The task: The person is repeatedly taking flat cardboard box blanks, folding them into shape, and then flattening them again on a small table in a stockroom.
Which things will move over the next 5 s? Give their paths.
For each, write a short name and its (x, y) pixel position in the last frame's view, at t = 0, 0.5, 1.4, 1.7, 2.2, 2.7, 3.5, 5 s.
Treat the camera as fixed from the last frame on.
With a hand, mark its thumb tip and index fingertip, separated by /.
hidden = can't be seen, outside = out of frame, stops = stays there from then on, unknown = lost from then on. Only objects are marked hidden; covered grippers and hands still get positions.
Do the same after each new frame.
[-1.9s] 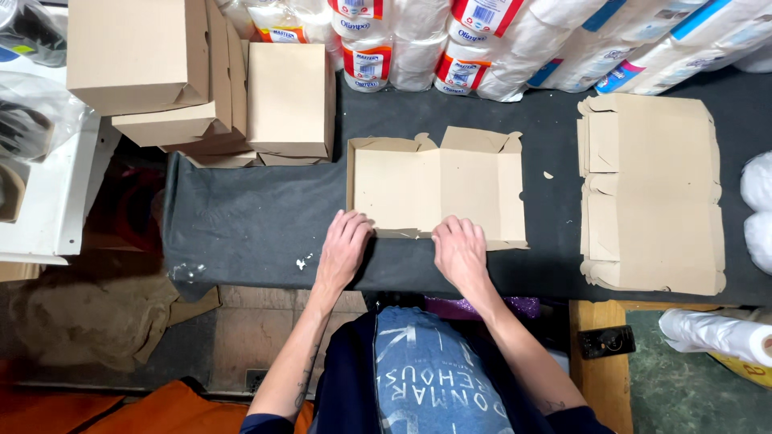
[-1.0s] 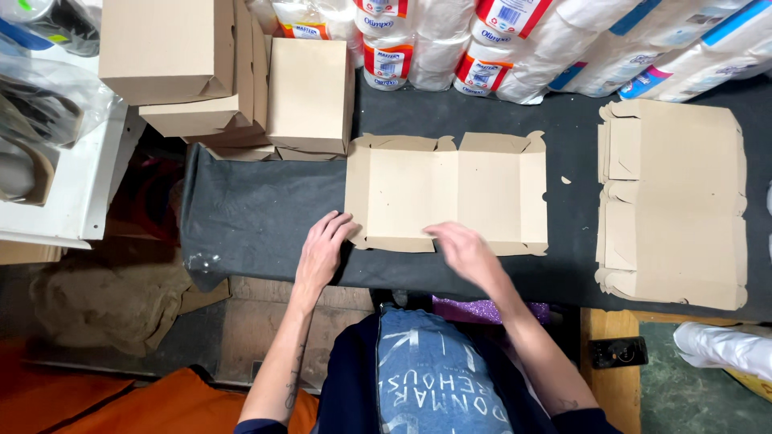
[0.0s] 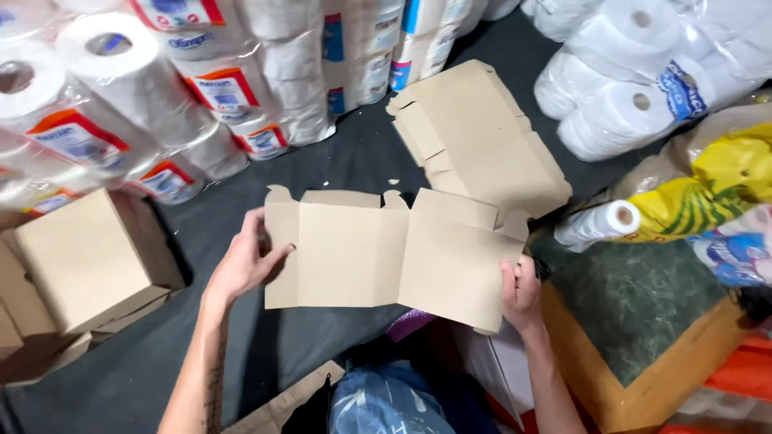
brown cardboard clamshell box: (401, 257) (494, 138) (490, 149) (489, 151) (484, 151) (485, 149) (489, 153) (496, 148)
left hand: (291, 249)/(273, 216) (470, 135)/(492, 116) (450, 165)/(451, 138) (442, 166)/(449, 143) (424, 218)/(431, 195) (407, 153)/(402, 132) (407, 100)/(409, 77) (457, 207)/(463, 186)
right hand: (505, 265)/(511, 268) (554, 208)/(568, 206) (543, 212)/(558, 210) (533, 218)/(546, 218) (541, 220)/(556, 216) (528, 214)/(557, 213) (528, 212)/(551, 210) (521, 222)/(550, 227)

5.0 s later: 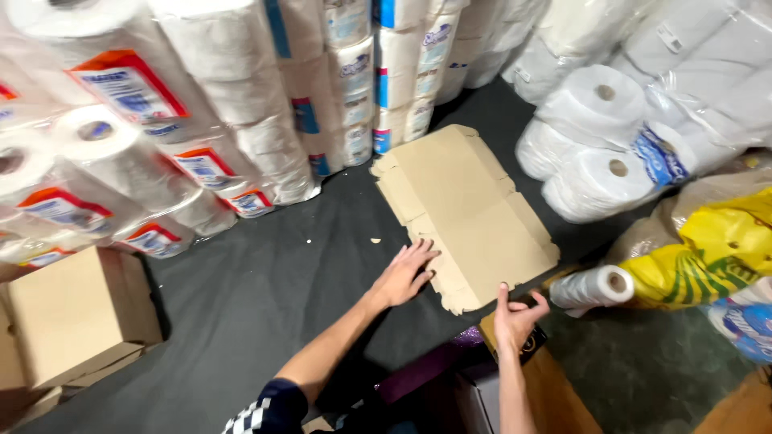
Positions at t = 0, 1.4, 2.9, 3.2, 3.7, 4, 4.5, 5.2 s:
brown cardboard clamshell box: (72, 316) (226, 343) (262, 345) (251, 341) (259, 330) (260, 330) (242, 333) (261, 319)
left hand: (432, 274)/(440, 252) (205, 405)/(203, 396) (242, 394)/(239, 395) (248, 391)/(249, 390) (246, 399)/(255, 391) (246, 398)/(252, 388) (283, 397)/(287, 370) (306, 369)/(310, 363)
right hand: (503, 288)/(534, 294) (301, 322)/(300, 313) (355, 335)/(335, 327) (313, 373)/(293, 371) (281, 380)/(278, 372) (280, 380)/(279, 374) (328, 371)/(333, 371) (325, 364)/(326, 359)

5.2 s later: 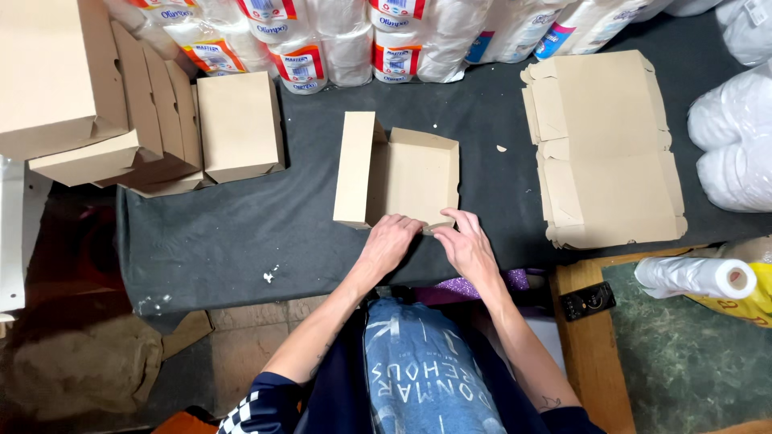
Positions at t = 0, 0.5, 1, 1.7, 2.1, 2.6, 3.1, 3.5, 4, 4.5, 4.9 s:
brown cardboard clamshell box: (396, 172) (394, 181) (369, 174) (375, 179) (374, 180) (382, 179) (379, 182) (388, 185) (362, 145) (357, 148) (354, 154)
left hand: (412, 235)/(417, 231) (376, 233)/(372, 218) (353, 231)/(354, 230) (352, 226)/(355, 225) (352, 228)/(353, 227) (314, 239)/(317, 233) (308, 235)/(307, 234) (292, 215)/(304, 199) (378, 238)/(378, 232) (396, 220)/(389, 222) (398, 224)/(399, 223)
right hand: (437, 235)/(437, 232) (476, 231)/(472, 231) (387, 225)/(387, 216) (372, 230)/(374, 224) (368, 231)/(371, 229) (349, 237)/(347, 223) (337, 229)/(342, 230) (385, 259)/(381, 263) (398, 238)/(393, 219) (409, 239)/(414, 228) (411, 225)/(412, 224)

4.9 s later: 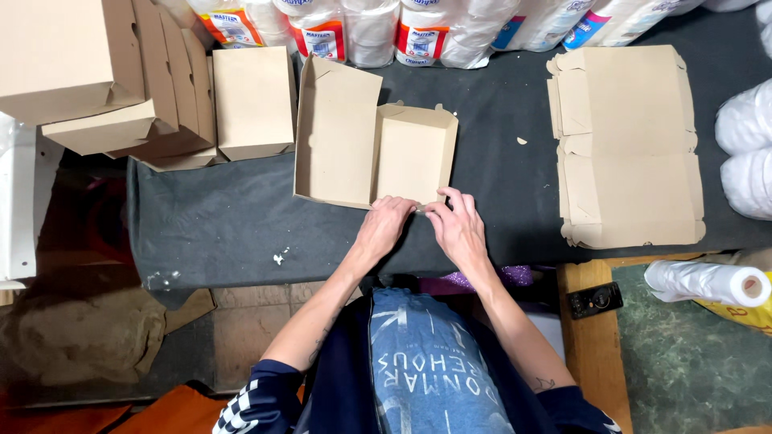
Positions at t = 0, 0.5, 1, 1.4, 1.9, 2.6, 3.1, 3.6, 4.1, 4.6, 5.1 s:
brown cardboard clamshell box: (374, 137) (373, 146) (369, 146) (372, 145) (398, 163) (392, 170) (397, 169) (400, 181) (423, 175) (473, 142) (525, 177)
left hand: (415, 211)/(416, 210) (364, 215)/(374, 203) (370, 214)/(374, 201) (366, 210)/(370, 205) (353, 216)/(354, 210) (333, 221)/(332, 219) (326, 228)/(327, 227) (315, 225)/(327, 218) (307, 203)/(312, 200) (390, 228)/(380, 226) (470, 262)/(480, 275)
right hand: (429, 214)/(430, 213) (462, 227)/(458, 208) (402, 205)/(407, 207) (411, 206)/(415, 207) (385, 224)/(381, 209) (362, 218)/(365, 218) (365, 226)/(372, 227) (469, 190)/(446, 186) (546, 175)/(538, 163) (501, 232)/(469, 227) (492, 267)/(514, 255)

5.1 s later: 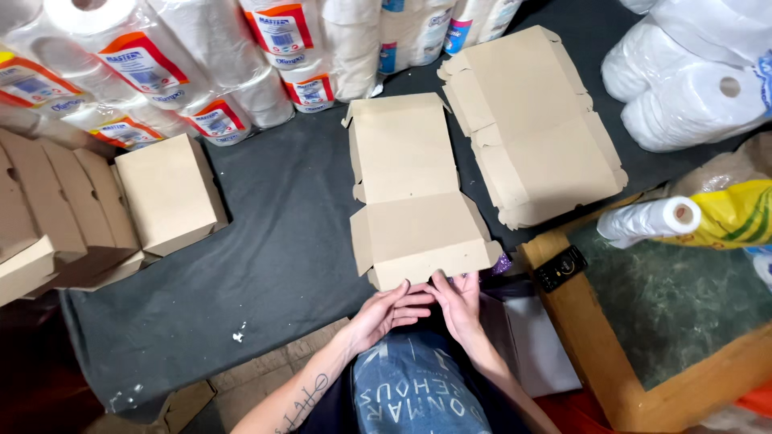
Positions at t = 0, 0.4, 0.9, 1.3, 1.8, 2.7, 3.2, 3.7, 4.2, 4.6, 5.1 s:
brown cardboard clamshell box: (414, 193) (449, 201) (548, 100) (537, 121) (541, 122) (524, 131) stops
brown cardboard clamshell box: (170, 193) (170, 193) (170, 193) (170, 193) (170, 193) (163, 191) (317, 262) (326, 260) (319, 239) (287, 216) (288, 217)
left hand: (409, 279)/(427, 286) (379, 243)/(394, 236) (467, 87)/(456, 84) (486, 95)/(464, 62) (472, 133)/(464, 109) (165, 215)/(178, 226) (277, 292)/(270, 283) (281, 290)/(267, 290) (280, 291)/(249, 254) (197, 241)/(224, 244) (282, 268)/(278, 257)
right hand: (437, 275)/(456, 255) (505, 250)/(537, 215) (610, 205)/(657, 209) (585, 192)/(618, 194) (574, 209)/(590, 213) (365, 278)/(365, 280) (347, 253)/(350, 240) (366, 246)/(380, 233) (365, 259)/(364, 211) (351, 259)/(353, 238) (349, 248)/(346, 230)

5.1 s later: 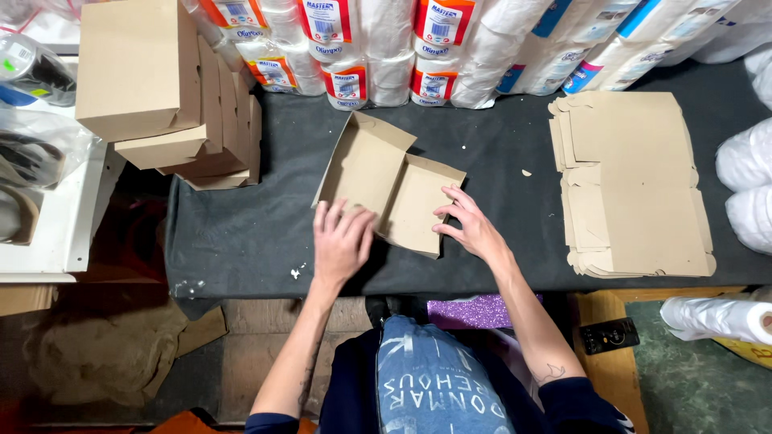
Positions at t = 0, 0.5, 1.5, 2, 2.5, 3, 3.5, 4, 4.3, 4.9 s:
brown cardboard clamshell box: (390, 184) (387, 178) (391, 180) (390, 180) (391, 184) (412, 183) (408, 187) (414, 215) (408, 188) (419, 172)
left hand: (374, 224)/(375, 214) (406, 239)/(407, 239) (409, 236)/(414, 235) (396, 232)/(399, 228) (384, 236)/(383, 235) (355, 235)/(355, 232) (340, 235)/(339, 235) (335, 222)/(351, 211) (381, 240)/(378, 238) (426, 233)/(426, 234)
right hand: (433, 230)/(436, 214) (443, 242)/(444, 239) (444, 236)/(442, 235) (423, 236)/(432, 227) (436, 231)/(444, 232) (408, 240)/(402, 228) (378, 231)/(377, 230) (435, 265)/(428, 266) (475, 206)/(462, 194) (440, 240)/(440, 239)

